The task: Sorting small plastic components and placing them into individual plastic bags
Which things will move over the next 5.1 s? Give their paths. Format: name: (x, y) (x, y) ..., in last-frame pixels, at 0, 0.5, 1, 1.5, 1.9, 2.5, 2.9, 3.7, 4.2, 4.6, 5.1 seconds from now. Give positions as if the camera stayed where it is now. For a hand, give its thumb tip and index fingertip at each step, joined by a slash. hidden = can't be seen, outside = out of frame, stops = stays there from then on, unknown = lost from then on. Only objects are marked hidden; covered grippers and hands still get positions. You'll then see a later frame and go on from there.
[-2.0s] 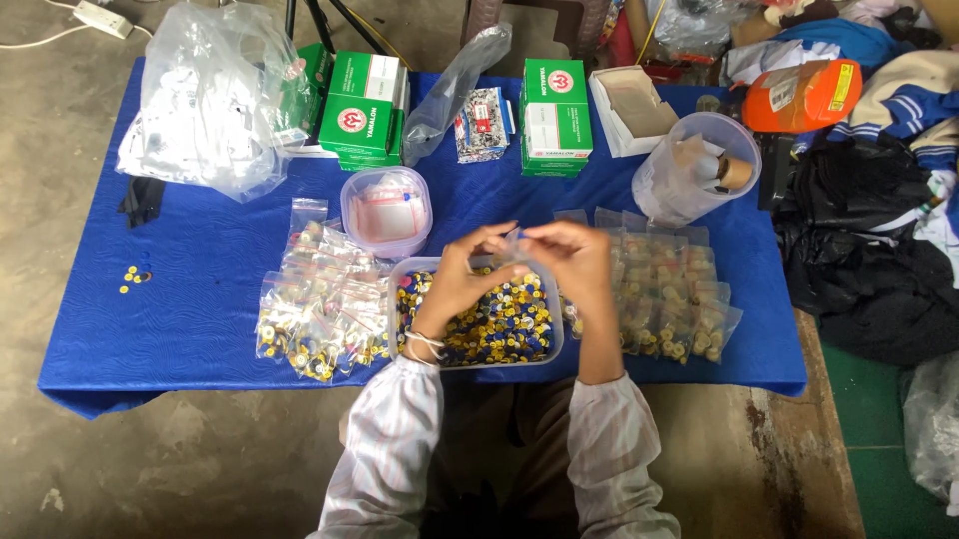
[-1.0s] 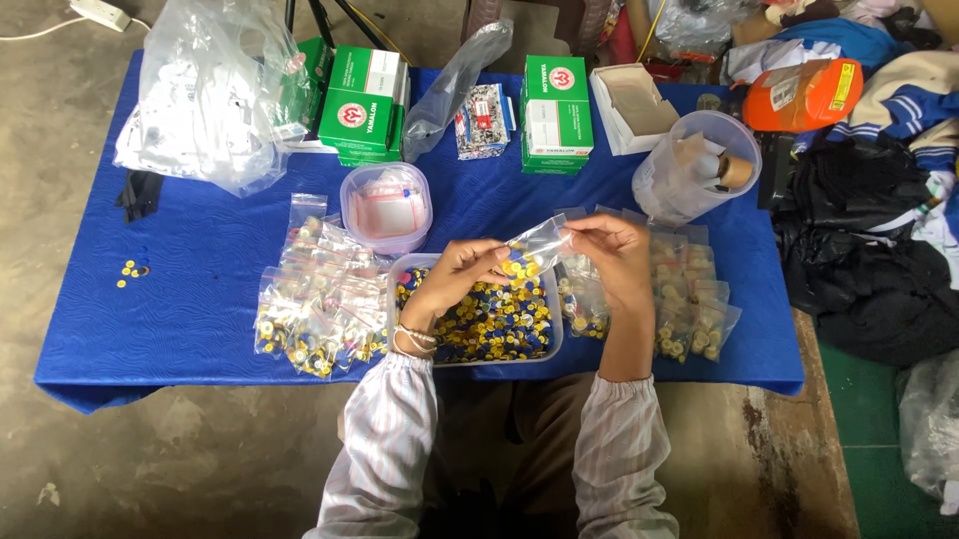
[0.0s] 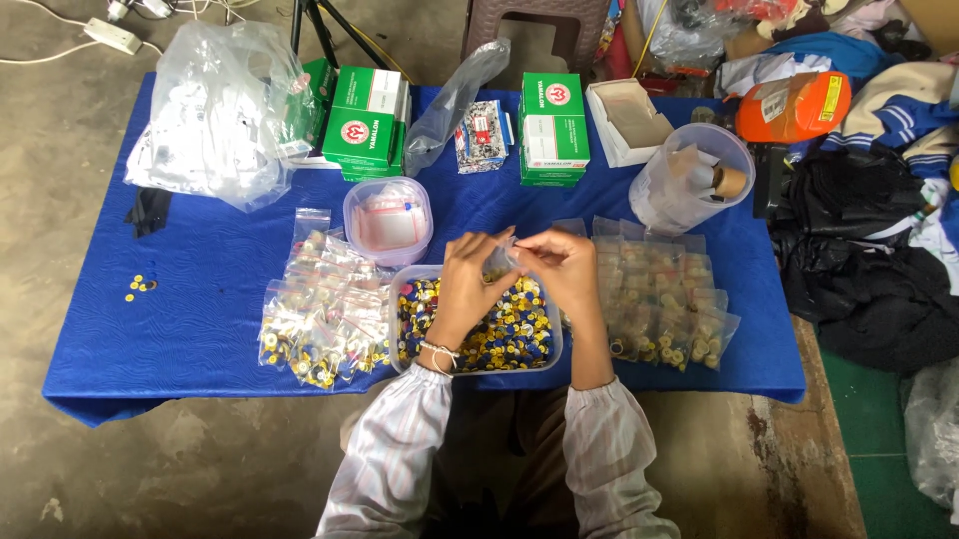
small clear zip bag of components: (503, 258) (503, 259) (493, 258) (460, 238) (445, 240) (449, 241) (450, 241) (449, 239) (449, 241) (453, 243) (497, 252)
small white and blue plastic disc: hidden hidden hidden hidden hidden hidden hidden hidden hidden (473, 296) (521, 243)
left hand: (520, 270)/(514, 229) (515, 270)/(511, 230) (511, 265)/(500, 221) (473, 248)/(454, 207) (459, 251)/(439, 211) (464, 251)/(442, 209) (465, 251)/(442, 210) (463, 250)/(440, 210) (464, 250)/(442, 211) (465, 251)/(450, 213) (498, 263)/(495, 226)
right hand: (513, 253)/(515, 241) (512, 249)/(512, 239) (508, 256)/(504, 241) (538, 242)/(542, 238) (446, 301)/(440, 300) (423, 321)/(423, 291) (431, 312)/(438, 309) (455, 302)/(456, 302) (455, 307)/(455, 300) (472, 308)/(474, 300) (518, 253)/(517, 233)

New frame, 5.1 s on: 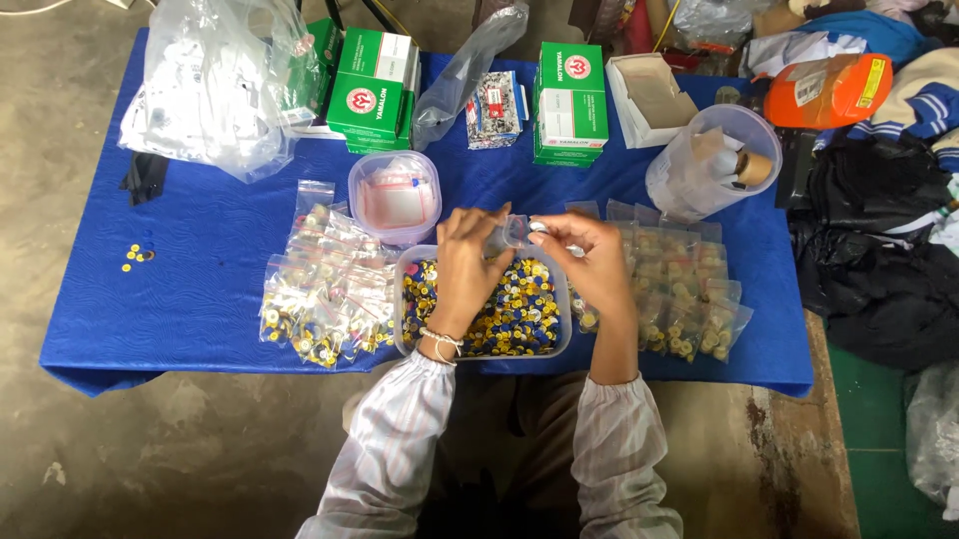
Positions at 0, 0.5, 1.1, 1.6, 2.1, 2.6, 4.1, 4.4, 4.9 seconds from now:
small clear zip bag of components: (509, 235) (513, 238) (480, 221) (451, 218) stops
left hand: (510, 246)/(509, 207) (519, 253)/(515, 211) (496, 232)/(483, 208) (470, 232)/(450, 189) stops
right hand: (533, 237)/(532, 216) (534, 227)/(545, 217) (559, 210)/(561, 207) (442, 276)/(437, 269) (438, 285)/(440, 282) (436, 293)/(444, 289) (436, 273)/(448, 284) (441, 273)/(450, 281) (451, 283)/(460, 280)

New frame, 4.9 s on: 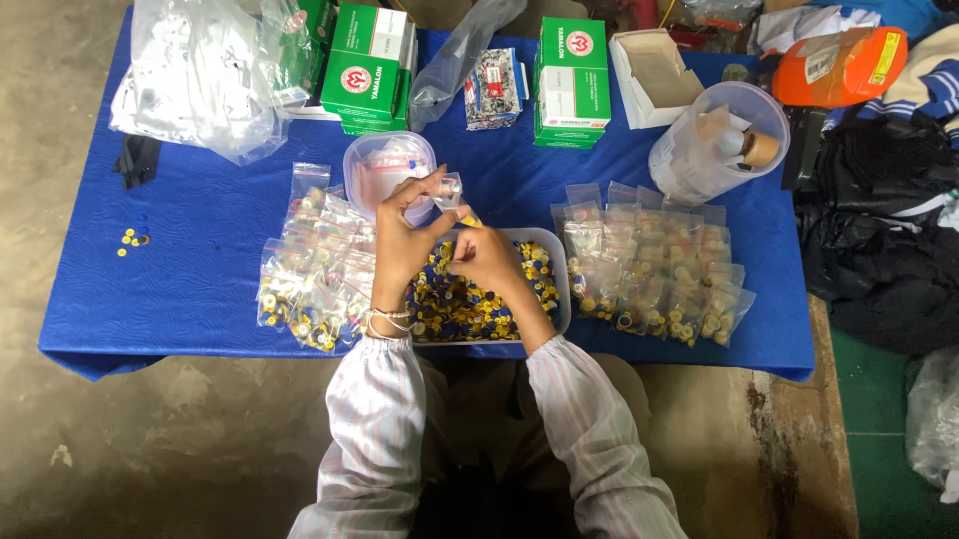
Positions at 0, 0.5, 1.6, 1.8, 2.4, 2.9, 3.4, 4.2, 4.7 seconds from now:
small clear zip bag of components: (453, 199) (486, 218) (504, 230) (506, 229) (527, 218) (536, 211) (525, 217) (518, 228) (511, 229)
left hand: (468, 211)/(449, 166) (494, 234)/(489, 193) (516, 244)/(514, 202) (518, 245)/(514, 201) (524, 229)/(529, 202) (527, 238)/(532, 223) (524, 229)/(528, 221) (507, 214)/(512, 215) (504, 215)/(504, 217)
right hand: (448, 266)/(458, 262) (529, 207)/(537, 202) (519, 212)/(518, 200) (517, 217)/(518, 202) (549, 203)/(542, 203) (559, 197)/(556, 196) (540, 215)/(534, 210) (521, 216)/(524, 210) (514, 219)/(510, 213)

